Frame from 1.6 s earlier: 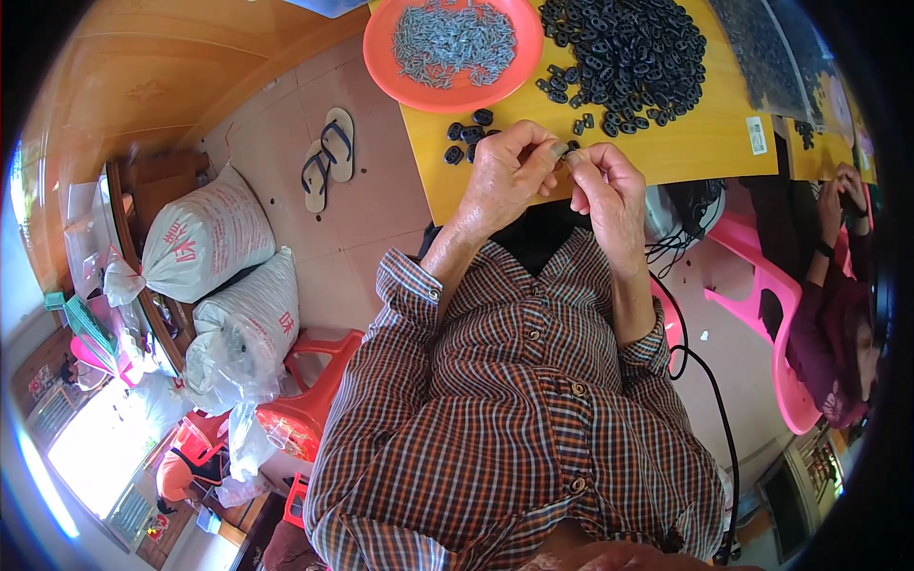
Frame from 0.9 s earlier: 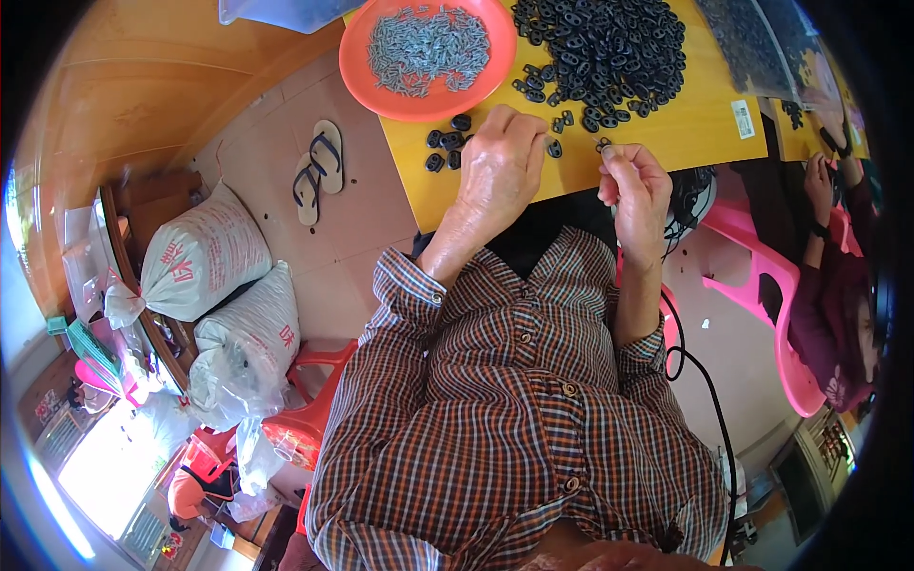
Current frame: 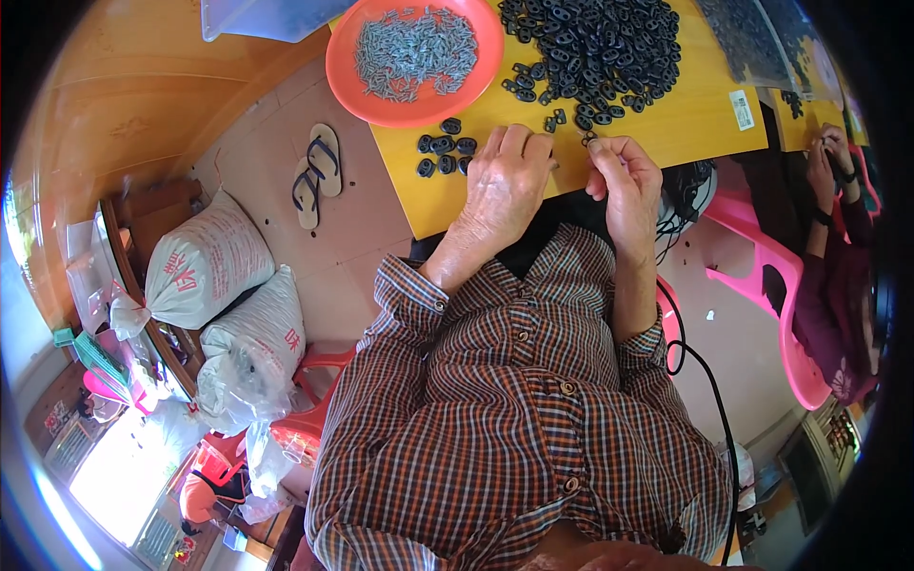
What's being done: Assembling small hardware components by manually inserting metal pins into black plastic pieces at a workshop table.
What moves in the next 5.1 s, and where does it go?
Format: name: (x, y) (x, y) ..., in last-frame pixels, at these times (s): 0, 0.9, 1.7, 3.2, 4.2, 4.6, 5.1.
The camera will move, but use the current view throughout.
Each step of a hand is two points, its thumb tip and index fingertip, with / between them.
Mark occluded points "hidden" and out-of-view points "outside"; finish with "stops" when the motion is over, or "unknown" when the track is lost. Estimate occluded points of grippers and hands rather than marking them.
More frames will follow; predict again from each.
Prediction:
small black plastic insert: (588, 138) (584, 137) hidden (574, 144) (566, 150) (563, 150) (557, 151)
left hand: (547, 165)/(545, 147) (532, 139)/(545, 118) (555, 160)/(556, 125) (539, 150)/(547, 122) (540, 155)/(551, 130) (541, 157)/(550, 132) (536, 158)/(546, 138)

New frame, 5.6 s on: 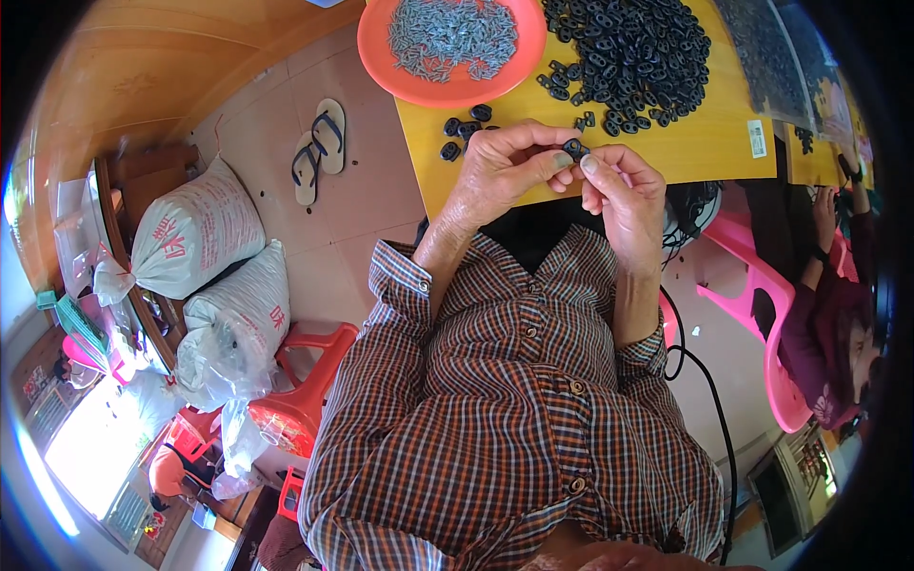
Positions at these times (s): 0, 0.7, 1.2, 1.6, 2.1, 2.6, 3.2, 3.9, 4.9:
black oval plastic frame: (573, 147) (570, 156) (567, 165) (565, 151) (565, 153) (566, 151) (565, 151) (562, 154) (549, 149)
small black plastic insert: (583, 153) (577, 160) (572, 169) (572, 155) stops
left hand: (562, 158)/(573, 140) (560, 165)/(572, 147) (557, 175)/(568, 154) (556, 164)/(564, 147) (555, 163)/(565, 149) (554, 163)/(564, 140) (552, 165)/(562, 138) (552, 169)/(562, 143) (539, 160)/(551, 139)
right hand: (592, 160)/(586, 165) (587, 164)/(580, 170) (578, 168)/(574, 182) (580, 161)/(572, 169) stops

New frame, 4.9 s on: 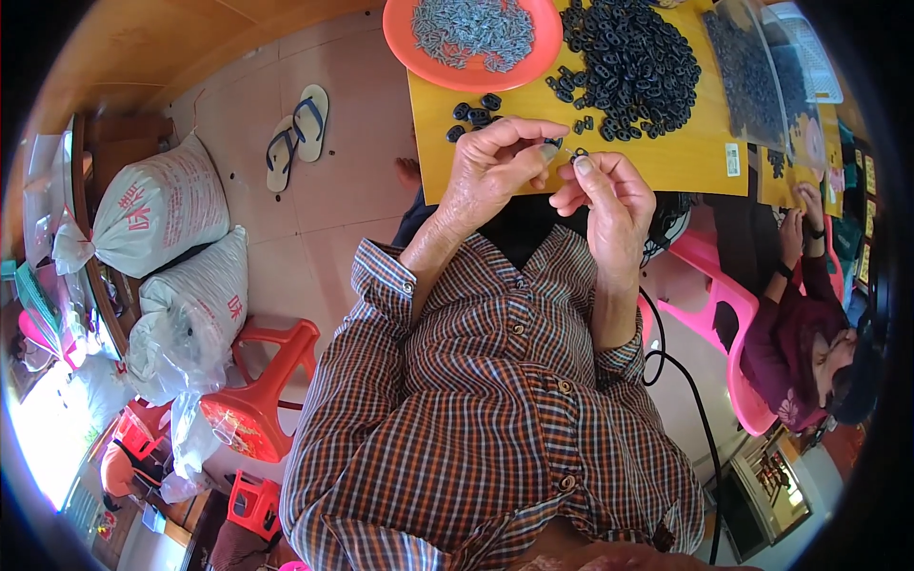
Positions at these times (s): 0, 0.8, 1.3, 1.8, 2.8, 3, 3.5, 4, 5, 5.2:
black oval plastic frame: (554, 143) (570, 156) (580, 165) (577, 157) (572, 155) (573, 157) (572, 158) (569, 160) (574, 170) (572, 171)
small black plastic insert: (580, 154) (584, 166) (601, 170) (605, 172) (590, 167) (588, 166) (583, 164) (580, 166) (582, 175) (580, 175)
left hand: (544, 152)/(557, 134) (563, 159)/(569, 162) (570, 165)/(583, 154) (562, 166)/(578, 139) (564, 170)/(577, 137) (564, 172)/(576, 140) (565, 173)/(576, 144) (563, 175)/(576, 147) (565, 183)/(580, 158) (563, 183)/(581, 159)
right hand: (588, 161)/(577, 165) (597, 171)/(585, 184) (614, 177)/(600, 190) (615, 182)/(601, 185) (598, 175)/(589, 182) (596, 174)/(588, 182) (589, 172)/(583, 182) (587, 174)/(581, 186) (592, 181)/(585, 191) (591, 181)/(584, 192)

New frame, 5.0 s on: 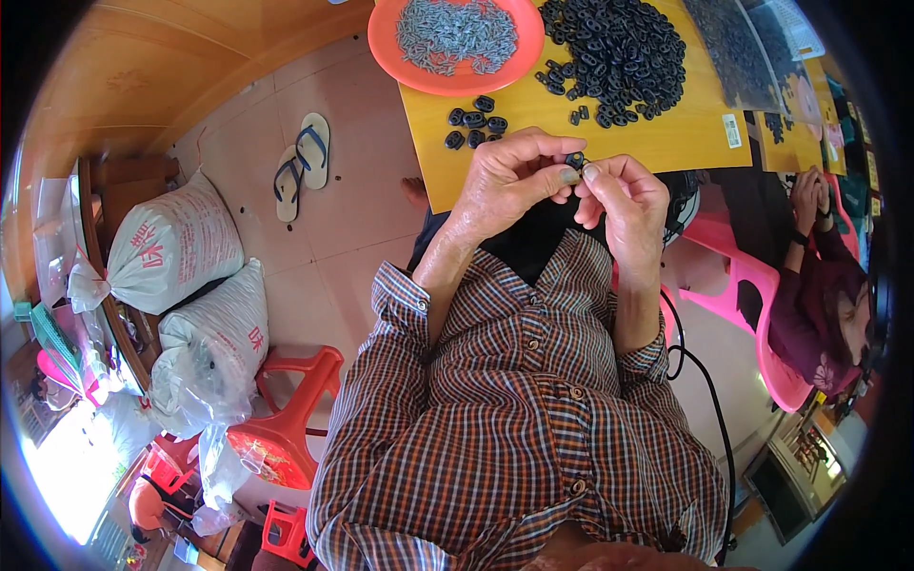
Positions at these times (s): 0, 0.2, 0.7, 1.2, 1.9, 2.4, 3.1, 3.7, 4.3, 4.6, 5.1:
black oval plastic frame: (574, 160) (573, 162) (570, 156) (568, 154) (565, 157) (568, 168) (564, 160) (480, 141) (482, 140) hidden hidden
small black plastic insert: (583, 164) (581, 164) (580, 160) (577, 157) (573, 160) (574, 169) (568, 161) (480, 141) (482, 140) hidden hidden
small black plastic insert: (574, 117) (574, 117) (574, 117) (574, 117) (574, 117) (574, 117) (574, 117) (574, 117) (576, 115) (569, 127) (566, 153)
left hand: (567, 175)/(579, 147) (566, 175)/(579, 148) (563, 169)/(576, 142) (562, 167)/(573, 137) (556, 166)/(571, 141) (564, 179)/(576, 155) (558, 172)/(564, 150) (488, 151)/(483, 131) (495, 149)/(489, 129) (521, 143)/(519, 132) (545, 155)/(549, 147)
right hand: (594, 169)/(588, 180) (593, 168)/(588, 181) (591, 164)/(582, 171) (589, 160)/(578, 172) (584, 161)/(576, 172) (583, 168)/(578, 178) (579, 162)/(571, 173) (575, 161)/(573, 162) (579, 128)/(586, 123) (583, 132)/(581, 135) (569, 155)/(566, 165)

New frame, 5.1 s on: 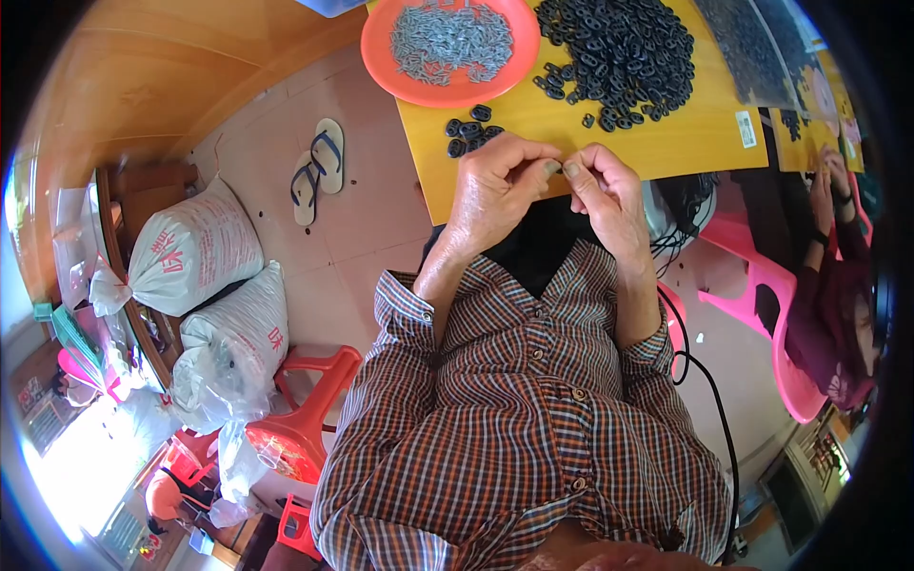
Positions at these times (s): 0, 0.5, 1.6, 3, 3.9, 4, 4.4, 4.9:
small black plastic insert: (563, 163) hidden (544, 149) hidden (545, 142) stops
left hand: (544, 163)/(549, 154) (550, 160)/(553, 158) (521, 151)/(515, 147) (477, 116)/(443, 92) (460, 113)/(450, 97) (459, 114)/(450, 98) (448, 114)/(449, 99) (443, 112)/(446, 104)
right hand: (568, 164)/(567, 173) (565, 168)/(563, 167) (555, 157)/(553, 161) unknown

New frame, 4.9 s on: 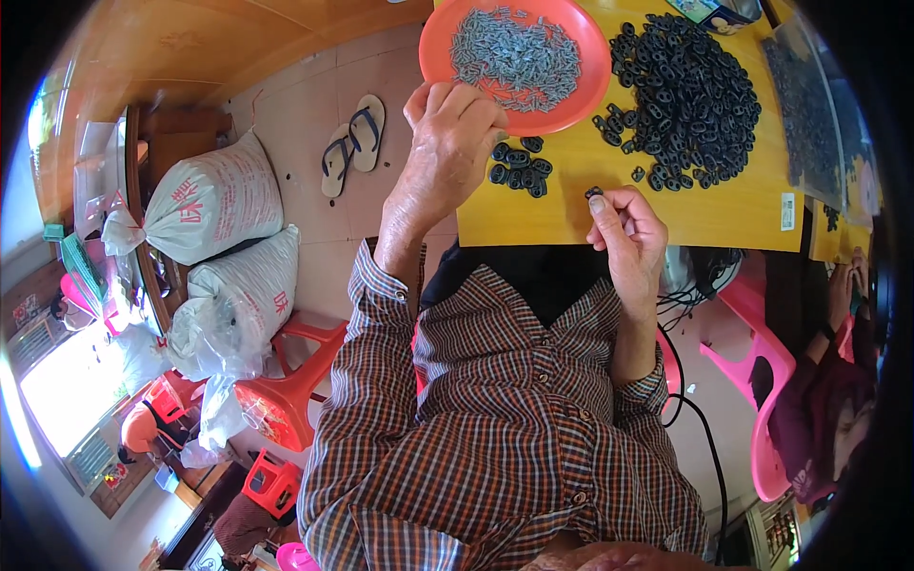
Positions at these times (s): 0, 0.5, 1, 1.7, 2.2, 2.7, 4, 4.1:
small black plastic insert: (594, 193) (593, 193) (596, 191) (612, 201) (603, 205) stops
left hand: (495, 131)/(500, 124) (521, 132)/(526, 126) (530, 121)/(539, 108) (578, 184)/(589, 166) (580, 197)/(588, 174) (581, 201)/(586, 180) stops
right hand: (599, 202)/(596, 205) (596, 201)/(595, 204) (600, 200)/(595, 201) (619, 210)/(611, 213) (609, 215)/(605, 218) stops

